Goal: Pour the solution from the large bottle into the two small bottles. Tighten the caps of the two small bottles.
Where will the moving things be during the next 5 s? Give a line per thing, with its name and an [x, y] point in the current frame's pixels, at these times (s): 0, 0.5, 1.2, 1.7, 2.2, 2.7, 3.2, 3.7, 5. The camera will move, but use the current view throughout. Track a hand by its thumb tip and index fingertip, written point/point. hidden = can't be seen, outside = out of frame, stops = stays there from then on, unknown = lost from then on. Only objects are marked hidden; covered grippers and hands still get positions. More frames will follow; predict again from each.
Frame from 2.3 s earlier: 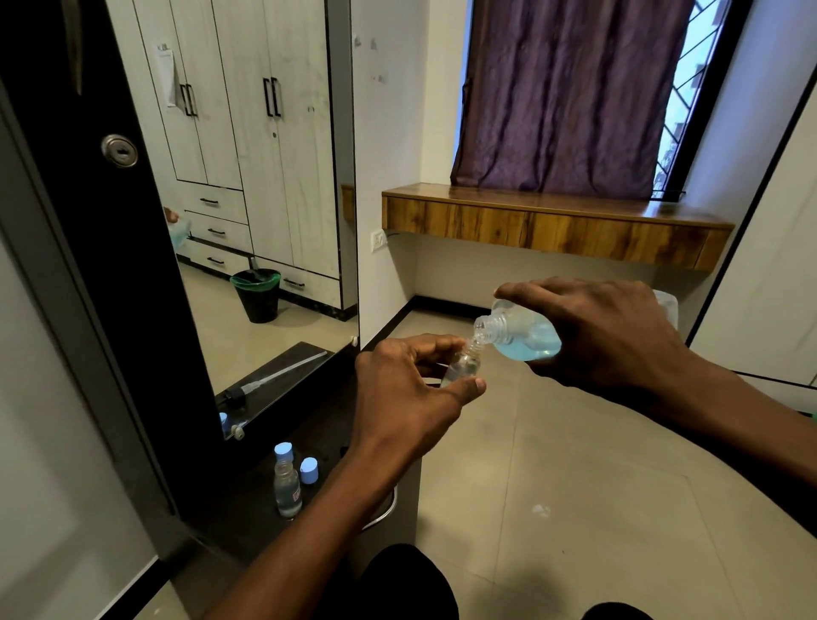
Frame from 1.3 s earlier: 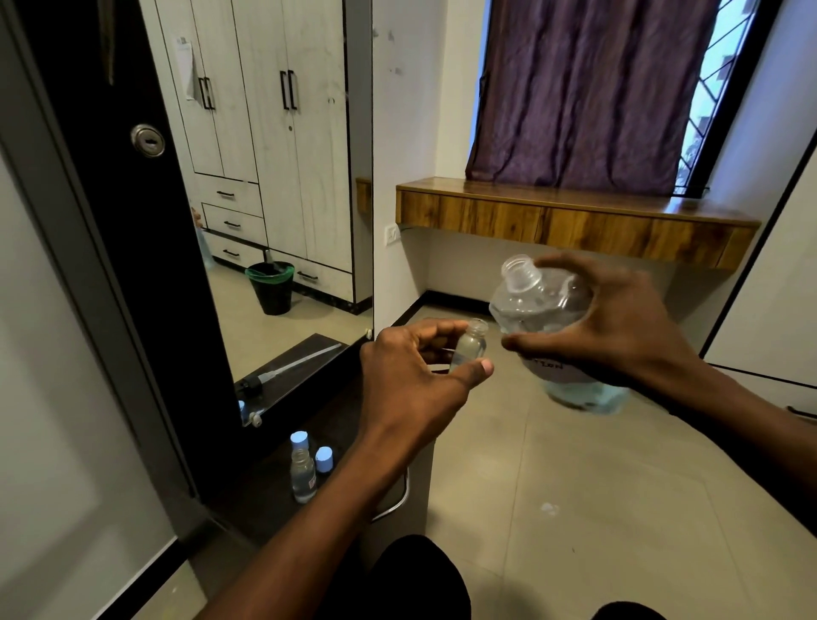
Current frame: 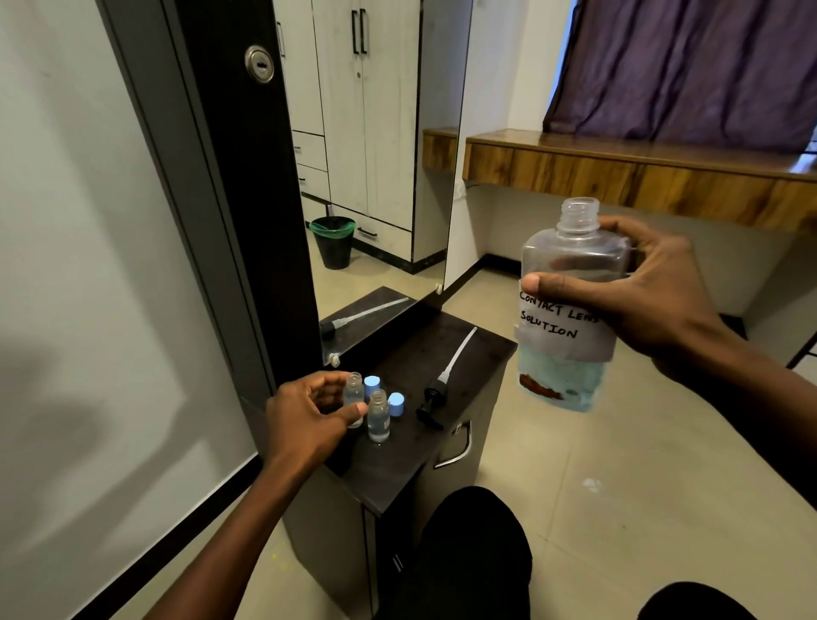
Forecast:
large clear labeled solution bottle: [569, 311] [554, 311] [450, 282] [408, 294] [401, 314] [399, 315] [405, 296] stops
small clear bottle: [354, 400] [352, 404] [351, 405] [351, 405] [351, 405] [351, 405] [351, 405] [348, 399] [509, 291]
small blue cap: [371, 384] [371, 384] [371, 384] [371, 384] [371, 384] [371, 384] [371, 384] [370, 383] [517, 248]
left hand: [365, 411]/[356, 378] [361, 410]/[345, 374] [433, 315]/[400, 251] [416, 294]/[386, 274] [412, 317]/[385, 302] [400, 325]/[358, 297] [348, 418]/[326, 369] [363, 416]/[348, 377] [524, 307]/[513, 273]
right hand: [543, 285]/[570, 220] [529, 285]/[558, 226] [442, 266]/[438, 219] [418, 280]/[400, 237] [417, 304]/[397, 264] [421, 280]/[424, 229] [378, 360]/[360, 351] [386, 384]/[363, 380] [544, 253]/[509, 227]

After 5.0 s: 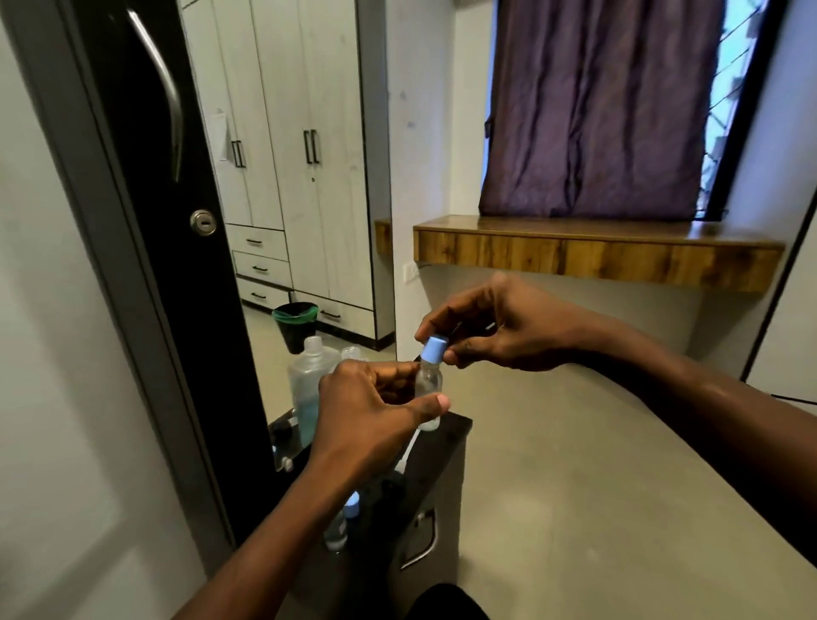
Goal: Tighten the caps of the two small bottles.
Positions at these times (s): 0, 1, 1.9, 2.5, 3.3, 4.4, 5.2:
small clear bottle: [429, 390] [510, 391] [461, 406] [299, 488] [298, 504] stops
small clear bottle: [336, 532] [336, 532] [336, 532] [336, 532] [336, 532] [343, 469] [461, 419]
small blue cap: [434, 349] [512, 354] [465, 370] [296, 458] [293, 479] stops
small blue cap: [351, 505] [351, 505] [351, 505] [351, 505] [349, 503] [359, 425] [467, 386]
left hand: [448, 400]/[436, 369] [529, 395]/[518, 371] [474, 406]/[469, 375] [308, 493]/[288, 457] [300, 533]/[287, 509] [376, 472]/[347, 443] [490, 419]/[468, 390]
right hand: [457, 352]/[425, 332] [504, 343]/[495, 335] [460, 379]/[454, 362] [359, 434]/[349, 413] [356, 493]/[332, 488] [374, 422]/[349, 410] [444, 349]/[473, 378]

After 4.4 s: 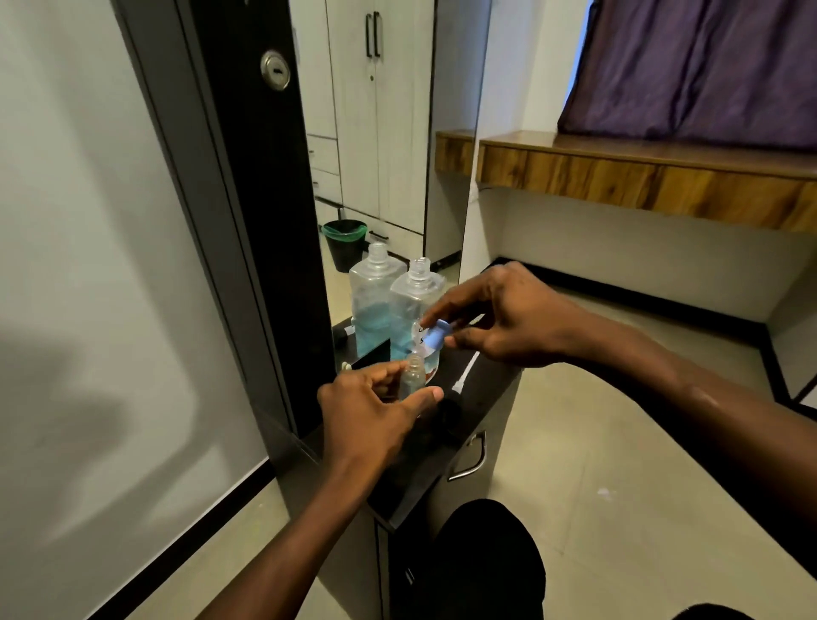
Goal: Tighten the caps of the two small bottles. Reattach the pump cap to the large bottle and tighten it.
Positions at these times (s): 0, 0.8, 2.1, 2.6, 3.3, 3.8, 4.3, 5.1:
small clear bottle: [412, 380] [568, 343] [548, 330] [522, 328] [408, 394] [384, 407] [380, 413] [391, 412]
small blue cap: [435, 336] [591, 306] [559, 294] [529, 296] [409, 369] [386, 380] [381, 389] [383, 388]
left hand: [446, 387]/[415, 355] [599, 348]/[573, 312] [579, 328]/[552, 299] [545, 337]/[526, 305] [424, 403]/[406, 373] [408, 427]/[333, 380] [401, 434]/[361, 392] [405, 347]/[357, 305]
right hand: [452, 336]/[425, 320] [566, 255]/[583, 298] [535, 261]/[554, 283] [517, 298]/[506, 277] [400, 393]/[409, 373] [379, 399]/[385, 382] [377, 409]/[381, 392] [451, 375]/[447, 352]

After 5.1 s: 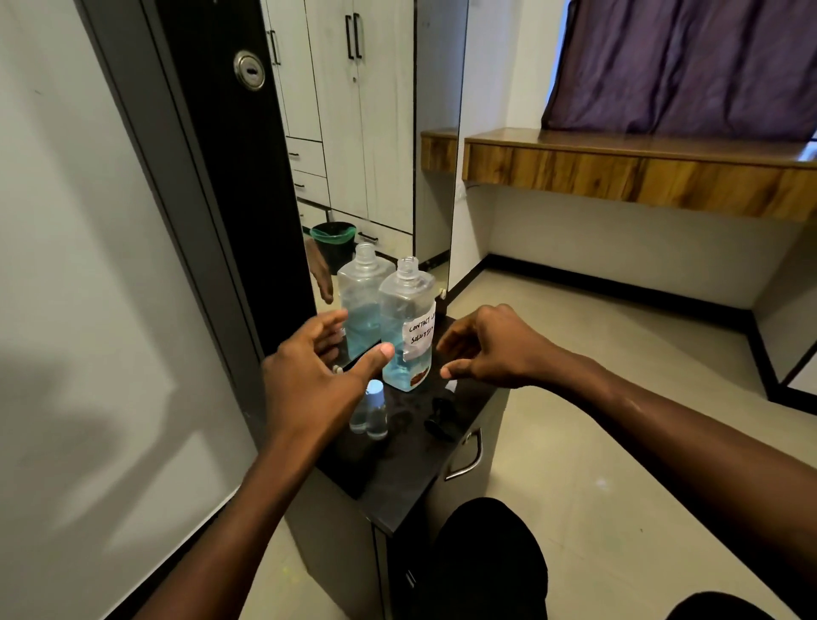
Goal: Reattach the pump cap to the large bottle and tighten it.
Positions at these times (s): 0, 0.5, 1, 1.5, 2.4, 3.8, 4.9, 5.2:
large clear labeled solution bottle: [407, 327] [407, 327] [424, 318] [443, 318] [693, 362] [747, 364] [730, 349] [728, 341]
black pump cap with tube: [444, 409] [444, 409] [447, 397] [472, 373] outside [758, 171] [726, 213] [730, 196]
left hand: [394, 348]/[344, 308] [447, 295]/[379, 257] [450, 300]/[390, 270] [466, 301]/[424, 270] [686, 357]/[651, 281] [741, 335]/[699, 262] [720, 326]/[687, 271] [729, 318]/[696, 250]
right hand: [442, 375]/[438, 351] [482, 376]/[442, 366] [448, 399]/[430, 400] [479, 375]/[447, 373] outside [736, 199]/[720, 161] [659, 244]/[713, 157] [695, 236]/[695, 152]

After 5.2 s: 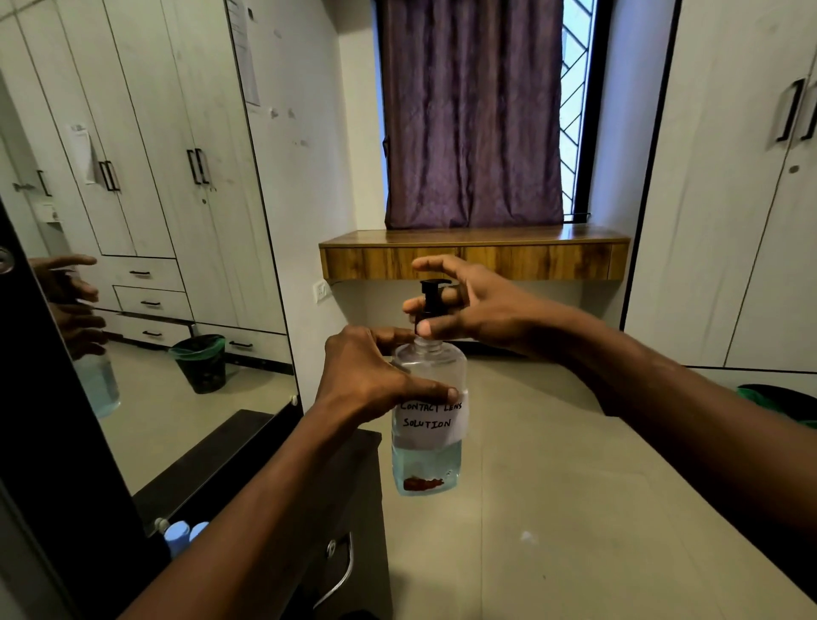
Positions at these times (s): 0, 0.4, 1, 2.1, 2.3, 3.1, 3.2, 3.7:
large clear labeled solution bottle: [428, 417] [433, 421] [423, 418] [385, 404] [373, 407] [254, 462] [243, 468] [227, 480]
black pump cap with tube: [431, 304] [435, 314] [421, 313] [388, 308] [377, 314] [256, 369] [240, 379] [223, 389]
left hand: [456, 389]/[431, 341] [452, 392]/[425, 351] [443, 390]/[417, 339] [393, 387]/[378, 336] [382, 394]/[374, 341] [254, 455]/[255, 397] [241, 463]/[243, 406] [223, 470]/[203, 440]
right hand: [421, 334]/[415, 273] [392, 332]/[423, 275] [412, 321]/[408, 266] [379, 341]/[366, 282] [365, 348]/[362, 300] [234, 406]/[239, 363] [221, 414]/[224, 374] [199, 427]/[205, 383]

